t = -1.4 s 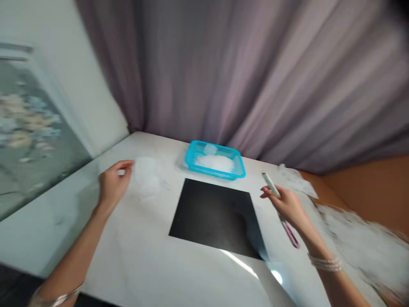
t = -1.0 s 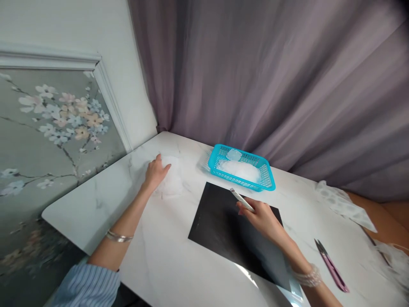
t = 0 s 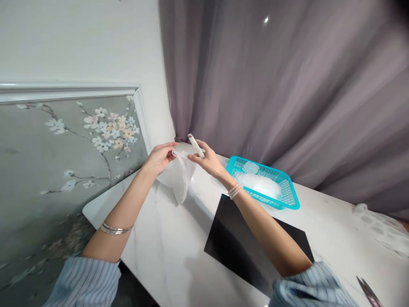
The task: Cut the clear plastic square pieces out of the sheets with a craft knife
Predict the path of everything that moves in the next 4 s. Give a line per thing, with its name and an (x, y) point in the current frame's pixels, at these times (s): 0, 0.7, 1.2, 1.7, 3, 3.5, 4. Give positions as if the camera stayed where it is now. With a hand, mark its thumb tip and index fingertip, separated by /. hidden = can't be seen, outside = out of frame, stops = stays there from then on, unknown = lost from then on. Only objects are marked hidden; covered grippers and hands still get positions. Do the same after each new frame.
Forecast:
white craft knife: (196, 146) (207, 90) (295, 85) (305, 197) hidden outside (399, 295)
clear plastic sheet of molded squares: (180, 172) (187, 140) (201, 155) (261, 247) (258, 200) (252, 199) (246, 237)
left hand: (174, 141)/(176, 143) (157, 146)/(157, 143) (183, 144)/(176, 149) unknown
right hand: (189, 153)/(190, 145) (205, 108)/(206, 114) (263, 120)/(284, 125) (300, 200)/(297, 201) outside outside (395, 298)/outside

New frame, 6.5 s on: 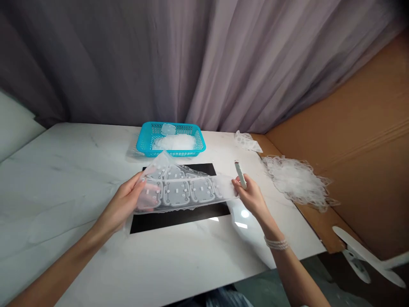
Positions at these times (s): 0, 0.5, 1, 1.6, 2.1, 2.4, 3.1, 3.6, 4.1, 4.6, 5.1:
white craft knife: (240, 175) (223, 182) (231, 189) (250, 190) (254, 170) (263, 177) (258, 179) (221, 172) (213, 171) (210, 174) (206, 184)
clear plastic sheet of molded squares: (182, 189) (177, 201) (172, 189) stops
clear plastic square piece: hidden (194, 208) (192, 196) stops
left hand: (148, 178)/(152, 170) (145, 223)/(138, 205) (127, 189)/(127, 177) (100, 191)/(103, 178) (160, 195)/(166, 193) (197, 241)/(202, 225) (197, 222)/(200, 215) (195, 198)/(197, 180) (196, 193)/(197, 179) stops
right hand: (234, 180)/(236, 185) (220, 189)/(223, 193) (226, 193)/(229, 198) (237, 192)/(234, 201) (247, 157)/(227, 165) (254, 162)/(240, 164) (240, 164)/(239, 166) (203, 170)/(204, 171) (198, 170)/(198, 174) (198, 172)/(197, 176) (197, 175)/(194, 177)

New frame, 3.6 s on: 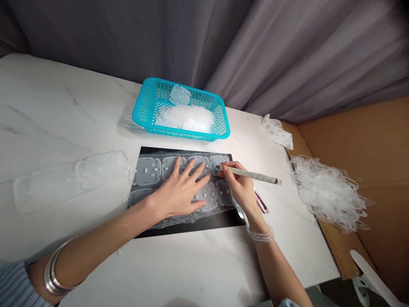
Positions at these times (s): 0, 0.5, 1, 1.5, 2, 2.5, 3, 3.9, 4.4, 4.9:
white craft knife: (249, 175) (238, 171) (232, 174) (224, 185) (219, 188) (339, 208) (277, 175) (270, 179) (265, 177) (276, 231)
clear plastic square piece: (219, 162) (219, 162) (219, 162) (219, 162) (218, 159) (288, 181) (227, 169) (217, 170) (217, 170) (204, 168)
left hand: (207, 199)/(211, 174) (209, 193)/(211, 173) (208, 193)/(211, 173) (207, 193)/(209, 172) (204, 191)/(211, 169) (209, 188)/(212, 173) (210, 168)/(214, 165) (205, 163)/(209, 161) (204, 162)/(207, 161) (187, 152)/(197, 148)
right hand: (224, 166)/(222, 166) (217, 163)/(215, 168) (216, 167)/(213, 172) (214, 170)/(208, 171) (215, 169)/(210, 161) (313, 186)/(310, 182) (257, 163)/(251, 159) (251, 169)/(245, 164) (248, 168)/(242, 164) (221, 198)/(206, 190)

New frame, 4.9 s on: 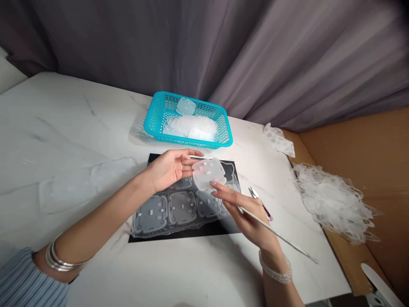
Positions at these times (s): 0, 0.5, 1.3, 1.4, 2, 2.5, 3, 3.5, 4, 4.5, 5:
white craft knife: (278, 235) (274, 203) (266, 160) (268, 130) (269, 220) (249, 214) (235, 237) (239, 232) (397, 274) (279, 209) (273, 205)
clear plastic square piece: (208, 174) (204, 174) (198, 151) (201, 122) hidden hidden hidden hidden hidden hidden hidden
clear plastic square piece: (231, 201) (231, 201) (231, 201) (231, 201) (231, 201) (231, 201) (231, 201) (231, 201) (320, 216) (238, 230) (213, 211)
left hand: (193, 159)/(202, 155) (196, 165)/(202, 153) (188, 149)/(191, 143) (185, 145)/(189, 140) (212, 215)/(223, 202) (212, 215)/(220, 203) (212, 215)/(218, 203) (211, 216)/(220, 201) (211, 215)/(222, 202) (220, 197)/(227, 188) (212, 196)/(219, 193)
right hand: (225, 203)/(212, 195) (238, 192)/(223, 198) (235, 153)/(223, 160) (234, 127)/(223, 134) (242, 197)/(234, 186) (228, 201)/(223, 202) (224, 215)/(217, 205) (229, 206)/(221, 194) (353, 239)/(359, 231) (265, 196)/(263, 189) (260, 193)/(257, 187)

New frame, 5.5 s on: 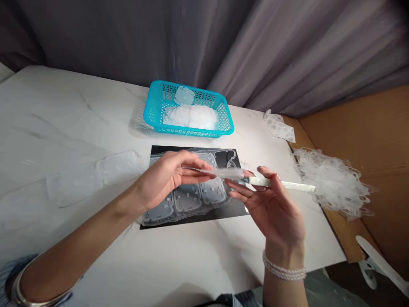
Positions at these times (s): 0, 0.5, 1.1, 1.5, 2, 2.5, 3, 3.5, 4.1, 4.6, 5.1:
white craft knife: (280, 184) (275, 183) (270, 184) (269, 181) (274, 182) (283, 175) (246, 183) (244, 197) (241, 222) (223, 217) (239, 199)
clear plastic sheet of molded squares: (185, 189) (185, 189) (185, 189) (185, 189) (185, 189) (190, 182) (186, 179) stops
clear plastic square piece: (224, 173) (221, 177) (220, 178) (213, 172) (182, 115) hidden hidden hidden hidden hidden hidden
clear plastic square piece: (213, 191) (213, 191) (213, 191) (213, 191) (213, 191) (217, 183) (219, 177) stops
left hand: (203, 152)/(213, 168) (212, 173)/(212, 147) (213, 174)/(210, 149) (204, 164)/(204, 149) (184, 127)/(175, 94) (200, 192)/(209, 181) (201, 193)/(210, 186) (202, 195)/(210, 187) stops
right hand: (273, 174)/(254, 172) (273, 173)/(256, 191) (270, 172)/(259, 190) (264, 172)/(249, 186) (265, 174)/(253, 176) (271, 168)/(263, 173) (228, 178)/(219, 179) (219, 188)/(213, 184) (219, 196)/(210, 192) (213, 192)/(203, 181) unknown

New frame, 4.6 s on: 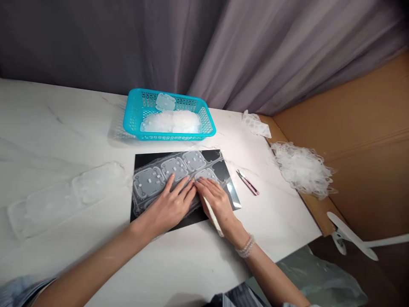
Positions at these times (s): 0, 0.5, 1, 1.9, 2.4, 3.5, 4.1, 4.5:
white craft knife: (213, 216) (226, 196) (241, 174) (237, 171) (243, 170) (228, 178) (236, 178) (234, 177)
clear plastic sheet of molded squares: (174, 183) (174, 183) (174, 183) (174, 183) (174, 183) (174, 183) (175, 193) (176, 193)
clear plastic square piece: (206, 177) (206, 177) (206, 177) (195, 173) (191, 177) (158, 122) hidden hidden
left hand: (190, 201)/(196, 187) (191, 201)/(198, 188) (188, 180)/(194, 175) (180, 176)/(180, 177) (179, 174)/(177, 167) unknown

